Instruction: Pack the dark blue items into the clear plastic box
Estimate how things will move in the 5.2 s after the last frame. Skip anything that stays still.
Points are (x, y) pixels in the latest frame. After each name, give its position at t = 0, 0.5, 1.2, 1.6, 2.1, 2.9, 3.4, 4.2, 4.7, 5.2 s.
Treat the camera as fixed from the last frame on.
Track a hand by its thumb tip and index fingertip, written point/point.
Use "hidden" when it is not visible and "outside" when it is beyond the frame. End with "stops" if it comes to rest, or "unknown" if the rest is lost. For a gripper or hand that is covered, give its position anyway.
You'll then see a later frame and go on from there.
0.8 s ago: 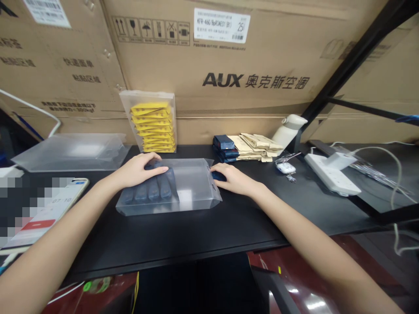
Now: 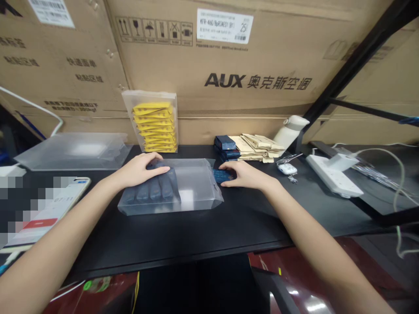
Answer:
clear plastic box: (172, 186) (172, 186) (172, 186) (173, 186) (173, 186) (175, 186) (176, 186) (180, 191) (184, 195) (183, 189)
dark blue packet: (223, 175) (223, 177) (227, 176) (229, 173) (213, 176) (203, 182) (200, 182) (189, 187) (188, 190) (189, 183)
left hand: (170, 168)/(164, 164) (170, 168)/(163, 164) (170, 168)/(163, 164) (170, 169)/(163, 164) (170, 169)/(163, 164) (163, 154)/(163, 162) (166, 157)/(164, 165) (172, 164)/(169, 167) (176, 168)/(173, 170) (172, 162)/(168, 165)
right hand: (223, 184)/(219, 171) (219, 185)/(212, 175) (231, 182)/(222, 169) (231, 181)/(225, 168) (220, 189)/(222, 178) (210, 178)/(208, 178) (206, 171)/(214, 177) (204, 186)/(197, 186) (205, 178)/(195, 186) (211, 165)/(200, 177)

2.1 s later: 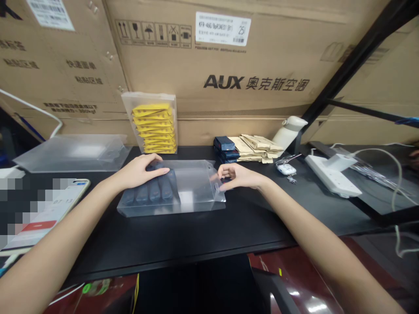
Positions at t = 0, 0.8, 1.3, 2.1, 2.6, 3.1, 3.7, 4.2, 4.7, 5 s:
clear plastic box: (172, 188) (175, 187) (175, 187) (179, 192) (184, 196) (183, 190) (187, 199) (173, 187) stops
dark blue packet: (213, 177) (202, 183) (200, 183) (189, 187) (187, 191) (188, 184) (187, 195) (177, 185) stops
left hand: (169, 170)/(163, 165) (163, 155)/(163, 164) (166, 159)/(163, 166) (171, 166)/(168, 168) (176, 169)/(173, 171) (172, 163)/(168, 166) (179, 171)/(176, 172) (166, 164)/(162, 164) stops
right hand: (219, 190)/(221, 179) (210, 179)/(208, 179) (205, 172)/(213, 177) (203, 187)/(196, 187) (205, 179)/(195, 187) (211, 166)/(200, 178) (203, 199)/(188, 188) (218, 166)/(214, 164) (227, 162)/(226, 149) (223, 163)/(219, 150)

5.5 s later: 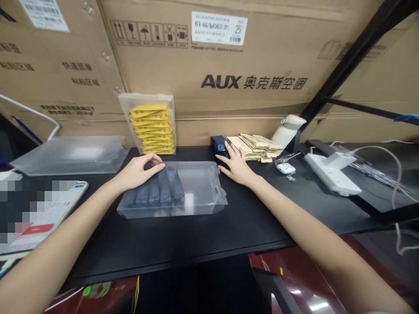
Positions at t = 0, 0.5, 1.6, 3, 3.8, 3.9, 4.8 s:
dark blue packet: (221, 142) (221, 143) (226, 138) (225, 178) (225, 181) stops
right hand: (220, 166)/(216, 156) (220, 164)/(218, 151) (233, 150)/(239, 131) (219, 164)/(219, 159) (214, 171)/(214, 164) stops

